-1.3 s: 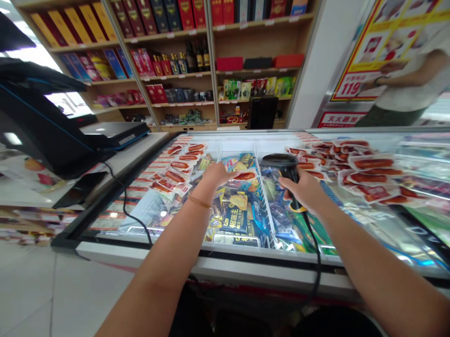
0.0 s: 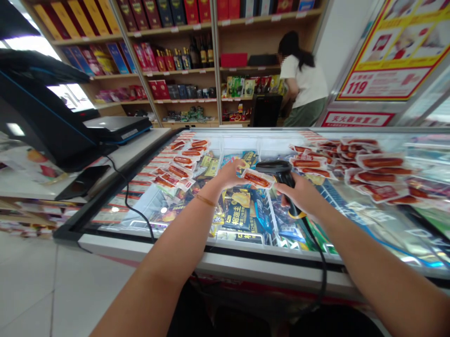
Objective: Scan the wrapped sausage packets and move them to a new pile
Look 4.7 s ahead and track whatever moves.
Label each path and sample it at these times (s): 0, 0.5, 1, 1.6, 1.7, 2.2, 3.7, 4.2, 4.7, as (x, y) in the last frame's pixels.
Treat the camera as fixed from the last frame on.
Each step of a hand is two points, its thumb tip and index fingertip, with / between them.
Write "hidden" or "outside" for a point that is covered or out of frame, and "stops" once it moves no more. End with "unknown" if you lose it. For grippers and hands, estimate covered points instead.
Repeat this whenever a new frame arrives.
black handheld barcode scanner: (283, 176) (284, 175) (284, 173) (282, 174) (281, 174) (278, 176) (377, 162) (286, 157) (280, 168)
wrapped red sausage packet: (257, 179) (258, 172) (257, 173) (248, 154) (245, 150) (243, 149) (308, 149) hidden hidden
left hand: (246, 181)/(245, 171) (248, 177)/(245, 171) (248, 173)/(245, 172) (241, 163)/(239, 151) (239, 161)/(236, 149) (237, 159)/(234, 147) (300, 157)/(295, 144) (191, 154)/(185, 150) (178, 158)/(174, 159)
right hand: (273, 185)/(279, 185) (274, 186)/(280, 185) (276, 184)/(281, 184) (273, 183)/(278, 183) (270, 185)/(276, 185) (269, 189)/(272, 187) (353, 166)/(361, 168) (275, 164)/(280, 164) (268, 176)/(273, 175)

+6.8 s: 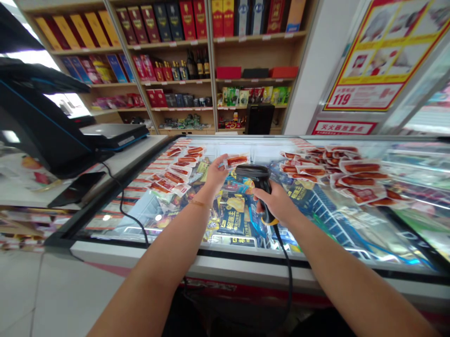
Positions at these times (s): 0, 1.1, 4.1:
black handheld barcode scanner: (259, 181) (337, 164) (257, 178)
right hand: (252, 190)/(257, 189) (322, 169)/(327, 169) (251, 190)/(255, 189)

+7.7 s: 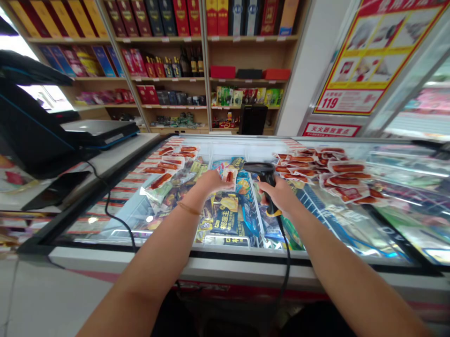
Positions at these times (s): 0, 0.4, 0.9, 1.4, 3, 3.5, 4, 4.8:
black handheld barcode scanner: (266, 175) (261, 178) (252, 181) (253, 181) (265, 170) (266, 173) (263, 175) (259, 178)
wrapped red sausage packet: (227, 174) (232, 171) (229, 162) (228, 162) hidden hidden hidden hidden
wrapped red sausage packet: (161, 181) (161, 181) (161, 181) (161, 181) (162, 180) (236, 179) (238, 172) (240, 163)
left hand: (234, 184)/(222, 183) (227, 175)/(226, 176) (218, 164)/(220, 164) (219, 164)/(221, 164) (165, 185)/(155, 187) (234, 183)/(229, 175) unknown
right hand: (257, 184)/(261, 183) (253, 187)/(258, 186) (247, 194)/(252, 193) (248, 194)/(252, 192) (257, 177)/(260, 176) (258, 181)/(262, 181) (255, 184)/(259, 183) (252, 188)/(256, 187)

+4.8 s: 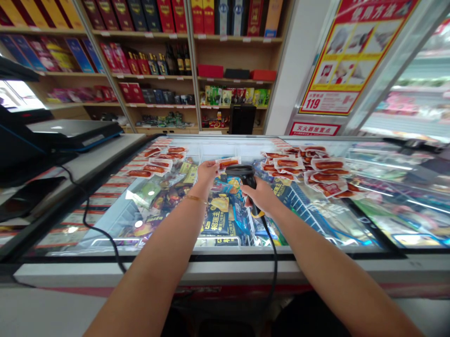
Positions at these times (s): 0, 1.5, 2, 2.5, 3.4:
black handheld barcode scanner: (247, 178) (286, 157) (266, 168) (264, 169) (251, 175)
wrapped red sausage packet: (139, 173) (139, 173) hidden hidden (230, 161)
left hand: (222, 163)/(218, 164) (228, 156)/(227, 150) unknown
right hand: (240, 188)/(244, 187) (276, 162)/(278, 163) (259, 176)/(262, 175) (256, 178)/(260, 177) (245, 185)/(249, 184)

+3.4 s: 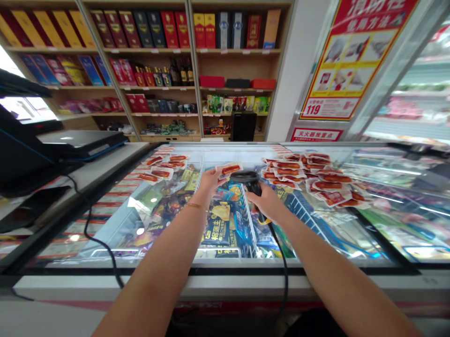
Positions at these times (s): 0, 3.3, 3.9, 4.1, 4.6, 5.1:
black handheld barcode scanner: (251, 183) (259, 180) (250, 184) (250, 184) (253, 181) (330, 168)
wrapped red sausage packet: (148, 178) (229, 169) (229, 170) (230, 170) (230, 169) (296, 153)
left hand: (225, 167)/(222, 170) (223, 168)/(224, 169) (220, 171)/(222, 171) (220, 171)/(223, 172) (221, 171)/(223, 172) (279, 152)/(280, 154)
right hand: (246, 194)/(249, 192) (252, 190)/(257, 189) (245, 196)/(249, 194) (246, 196)/(248, 194) (247, 192)/(251, 191) (318, 175)/(323, 176)

